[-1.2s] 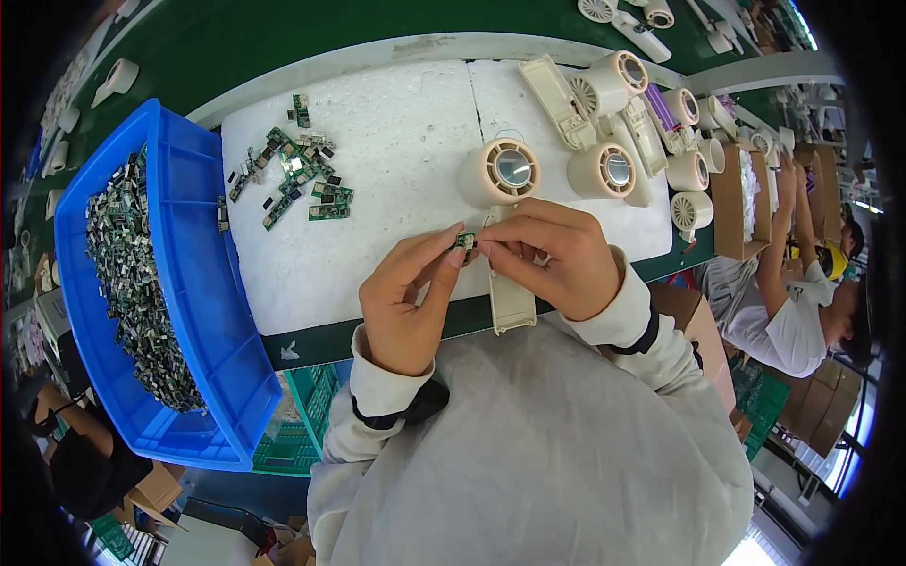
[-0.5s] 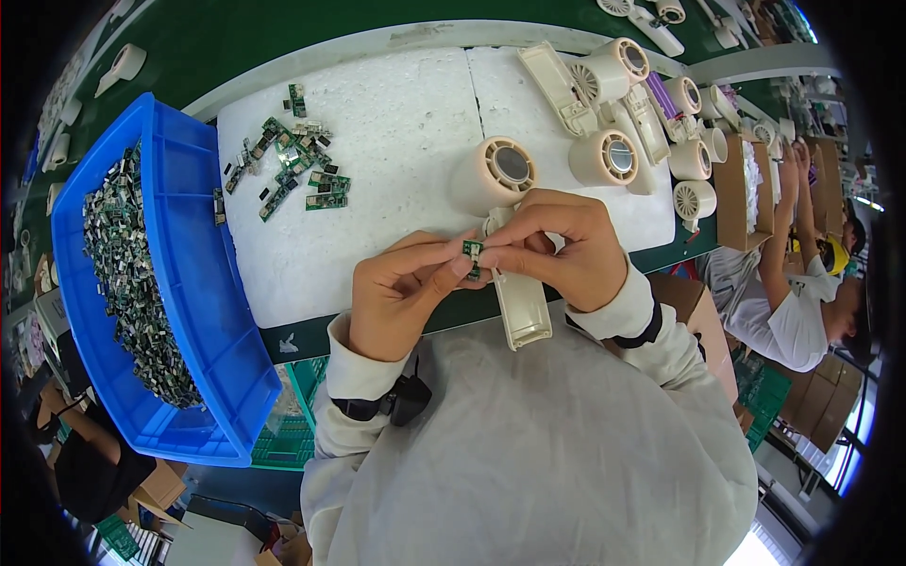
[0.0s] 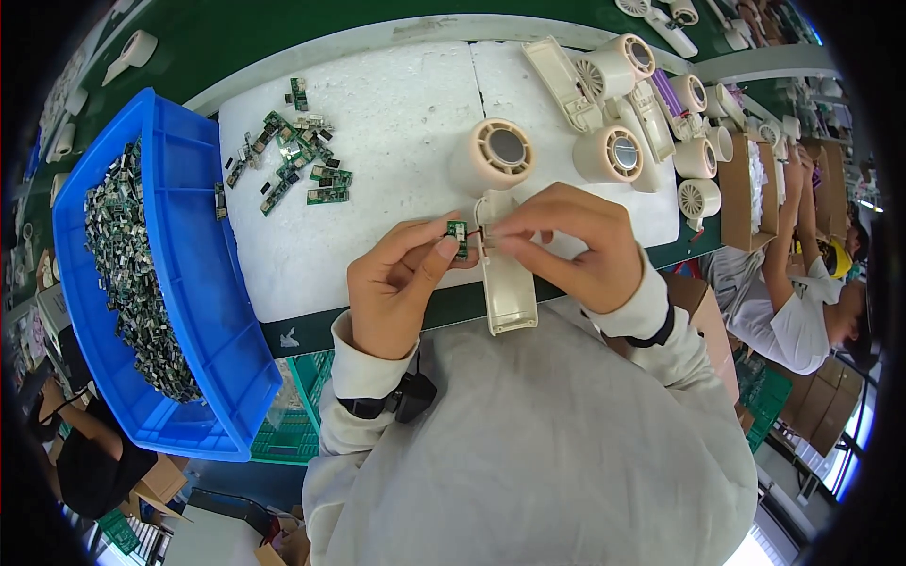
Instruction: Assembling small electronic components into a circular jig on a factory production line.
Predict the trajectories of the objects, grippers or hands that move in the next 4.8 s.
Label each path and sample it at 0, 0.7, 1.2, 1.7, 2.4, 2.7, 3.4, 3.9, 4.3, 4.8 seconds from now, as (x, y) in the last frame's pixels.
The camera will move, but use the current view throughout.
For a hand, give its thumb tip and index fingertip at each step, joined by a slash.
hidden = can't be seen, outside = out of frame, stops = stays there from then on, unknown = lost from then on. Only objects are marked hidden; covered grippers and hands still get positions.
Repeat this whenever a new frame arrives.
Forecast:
cream handheld fan shell with blue sticker: (498, 208) (506, 201) (504, 199) (500, 196) outside outside stops
cream handheld fan shell: hidden hidden hidden hidden outside outside outside (584, 148) (517, 199) (515, 195)
small green circuit board: (327, 195) (327, 195) (327, 195) (327, 195) (327, 195) (327, 195) (346, 214) (324, 239) (348, 253) (354, 283)
left hand: (449, 253)/(457, 221) (455, 247)/(457, 214) (463, 249)/(467, 214) (458, 252)/(463, 217) (359, 224)/(350, 194) (356, 221)/(344, 198) (360, 231)/(346, 204) (355, 253)/(358, 218) (373, 251)/(362, 222) (384, 259)/(366, 241)
right hand: (505, 252)/(497, 230) (506, 236)/(501, 220) (502, 233)/(501, 217) (486, 245)/(487, 226) outside outside outside (642, 230)/(648, 202) (524, 290)/(508, 246) (502, 227)/(490, 206)

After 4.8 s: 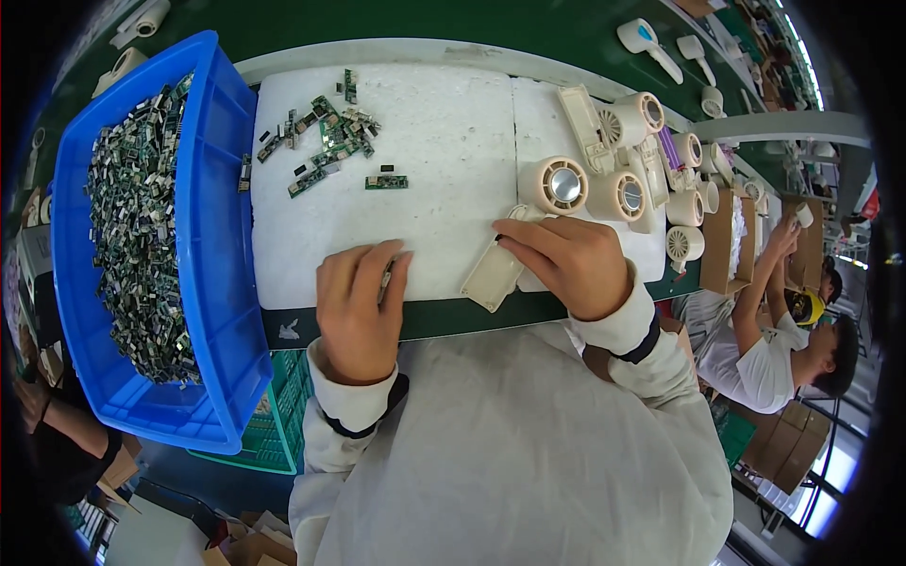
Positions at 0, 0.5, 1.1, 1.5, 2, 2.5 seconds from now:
cream handheld fan shell: (527, 222) (526, 232) (526, 230) (522, 231) (522, 228) (516, 240)
small green circuit board: (386, 276) (389, 304) (389, 312) (395, 304) (430, 299) (515, 251)
left hand: (399, 263)/(388, 242) (407, 293)/(405, 257) (393, 286)/(381, 283) (390, 308)/(386, 282) (407, 308)/(412, 278) (473, 258)/(485, 225)
right hand: (515, 249)/(508, 227) (510, 263)/(509, 250) (510, 256)/(510, 241) (514, 257)/(507, 238) (511, 255)/(507, 239) (510, 271)/(505, 255)

